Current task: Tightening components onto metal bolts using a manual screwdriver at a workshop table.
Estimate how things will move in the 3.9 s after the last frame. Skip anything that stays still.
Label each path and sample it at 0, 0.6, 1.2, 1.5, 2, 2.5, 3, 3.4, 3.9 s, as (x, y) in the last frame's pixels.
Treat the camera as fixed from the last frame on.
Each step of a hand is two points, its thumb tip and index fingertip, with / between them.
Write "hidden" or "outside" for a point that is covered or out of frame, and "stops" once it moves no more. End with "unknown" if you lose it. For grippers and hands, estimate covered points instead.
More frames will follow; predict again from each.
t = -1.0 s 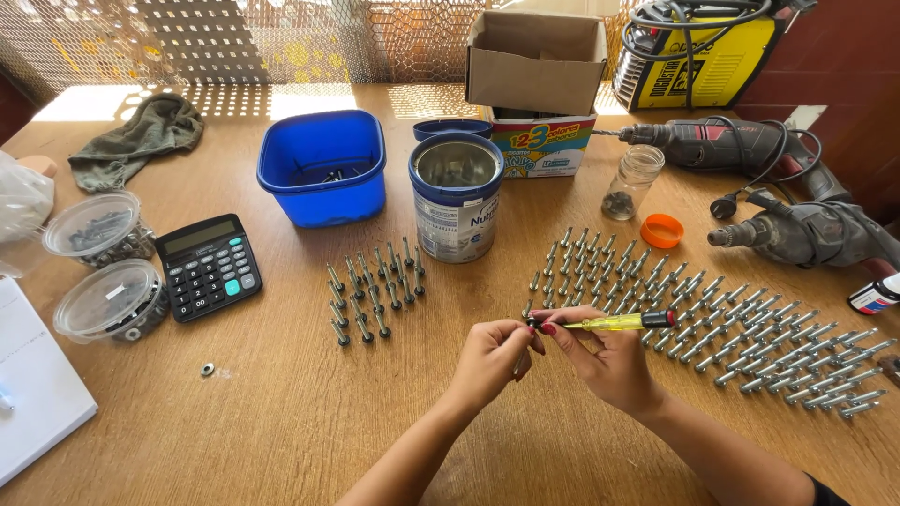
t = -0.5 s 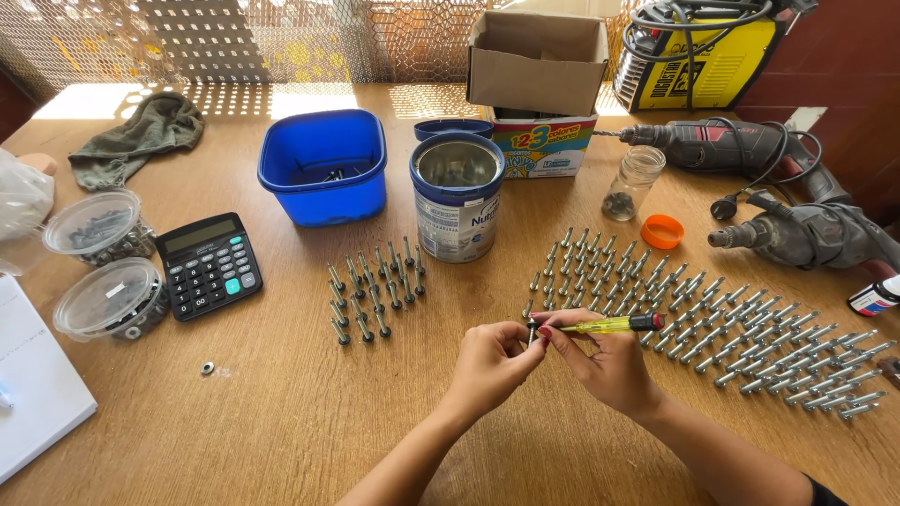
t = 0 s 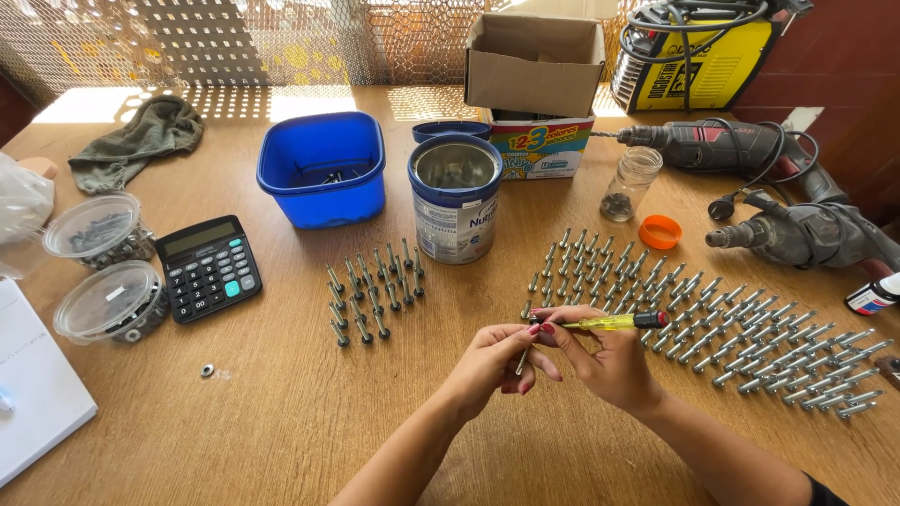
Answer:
yellow screwdriver with black and red cap: (610, 323) (604, 319) (601, 318) (608, 316) (614, 312) (620, 302) (618, 313) (574, 352) (561, 355)
metal bolt with washer: (526, 349) (530, 345) (535, 348) (539, 348) (541, 348) (539, 339) (538, 310) (522, 302) (521, 312)
left hand: (538, 330)/(556, 341) (544, 342)/(547, 351) (547, 345)/(542, 347) (546, 340)/(553, 347) (544, 341)/(559, 347) (539, 334)/(559, 338) (544, 322)/(544, 309) (530, 313)/(529, 299) (531, 317)/(528, 302)
right hand: (545, 328)/(545, 328) (545, 326)/(545, 326) (545, 326)/(546, 330) (548, 323)/(548, 325) (553, 331)/(547, 318) (557, 322)/(546, 315) (556, 310)/(545, 305) (525, 327)/(508, 317) (519, 336)/(514, 327)

